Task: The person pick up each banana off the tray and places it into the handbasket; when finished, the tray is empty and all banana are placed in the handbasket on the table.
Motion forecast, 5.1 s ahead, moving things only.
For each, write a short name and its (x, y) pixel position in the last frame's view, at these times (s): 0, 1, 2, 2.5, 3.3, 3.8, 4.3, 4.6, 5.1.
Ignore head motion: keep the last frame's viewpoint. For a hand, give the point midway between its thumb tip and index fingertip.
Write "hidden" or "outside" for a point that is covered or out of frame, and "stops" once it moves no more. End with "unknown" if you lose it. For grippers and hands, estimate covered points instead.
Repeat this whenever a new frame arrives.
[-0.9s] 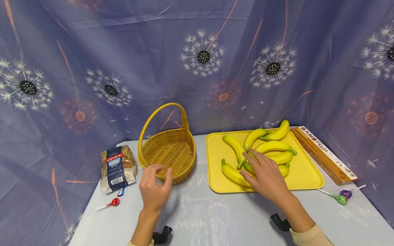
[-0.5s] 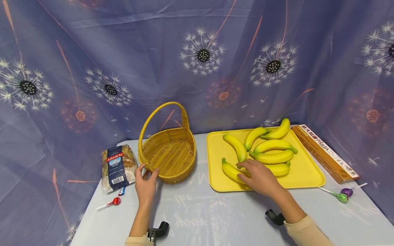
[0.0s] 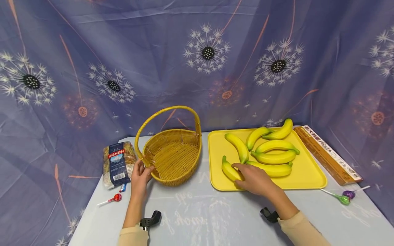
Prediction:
yellow banana: (235, 176) (201, 153) (166, 146) stops
left hand: (146, 162) (149, 165) (149, 169) stops
right hand: (235, 175) (200, 138) (170, 138) (170, 138) (167, 132) (200, 140) (241, 145) (241, 151) (239, 149)

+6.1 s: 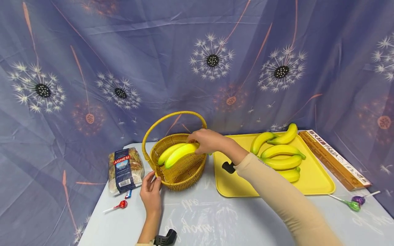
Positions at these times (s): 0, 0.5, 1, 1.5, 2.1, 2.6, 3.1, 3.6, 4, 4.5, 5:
yellow banana: (183, 150) (175, 150) (176, 156) stops
yellow banana: (283, 164) (283, 164) (283, 164) (283, 164) (283, 164) (283, 164) (274, 164) (274, 163) (274, 163) (273, 162) (260, 157)
right hand: (191, 150) (181, 149) (177, 150) (177, 149) (184, 149) (220, 151) (274, 162) (280, 164) (279, 166) (278, 163) (263, 158)

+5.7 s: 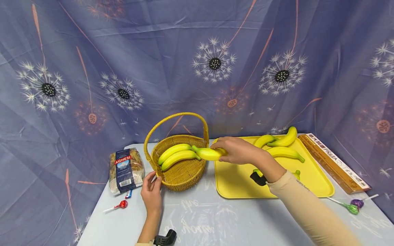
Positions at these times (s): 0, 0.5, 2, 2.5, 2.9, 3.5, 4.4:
yellow banana: (211, 154) (186, 153) (176, 177) (182, 175) stops
yellow banana: (292, 177) (292, 177) (292, 177) (292, 177) (292, 177) (292, 177) (265, 178)
right hand: (216, 156) (191, 154) (182, 177) (179, 167) (195, 157) (251, 167) (270, 181)

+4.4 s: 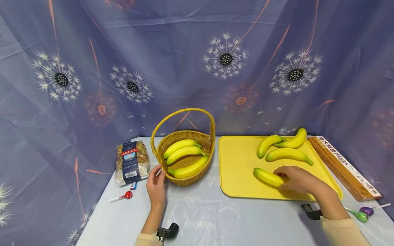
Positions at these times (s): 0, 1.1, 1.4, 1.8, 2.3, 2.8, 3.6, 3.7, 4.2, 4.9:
yellow banana: (275, 180) (206, 153) (191, 152) (182, 158) (182, 163) (183, 164) (186, 162) stops
right hand: (277, 183) (212, 156) (196, 153) (187, 157) (187, 162) (186, 164) (215, 141) (222, 141) (273, 148) (289, 162)

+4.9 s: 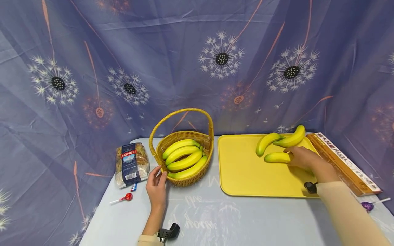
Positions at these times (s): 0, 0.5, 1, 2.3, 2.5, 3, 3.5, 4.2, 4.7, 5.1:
yellow banana: (286, 158) (281, 162) (261, 155) (191, 139) (191, 140) (191, 141) stops
yellow banana: (265, 141) (265, 141) (265, 141) (265, 141) (265, 141) (265, 141) (265, 141) (265, 141) (258, 141) (254, 143)
right hand: (288, 160) (280, 164) (261, 157) (191, 134) (193, 136) (195, 139) (197, 138) (257, 136) (265, 137) (262, 139)

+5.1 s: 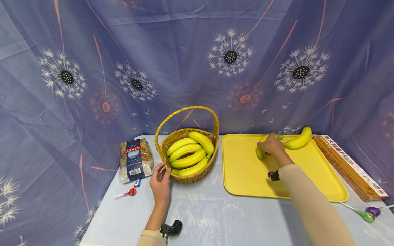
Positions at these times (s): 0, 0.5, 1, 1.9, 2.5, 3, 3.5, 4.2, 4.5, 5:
yellow banana: (263, 143) (251, 142) (232, 151) (185, 149) (176, 153) (172, 156) stops
right hand: (268, 139) (255, 139) (234, 149) (185, 148) (177, 152) (171, 157) (174, 149) (235, 149) (266, 147) (297, 146)

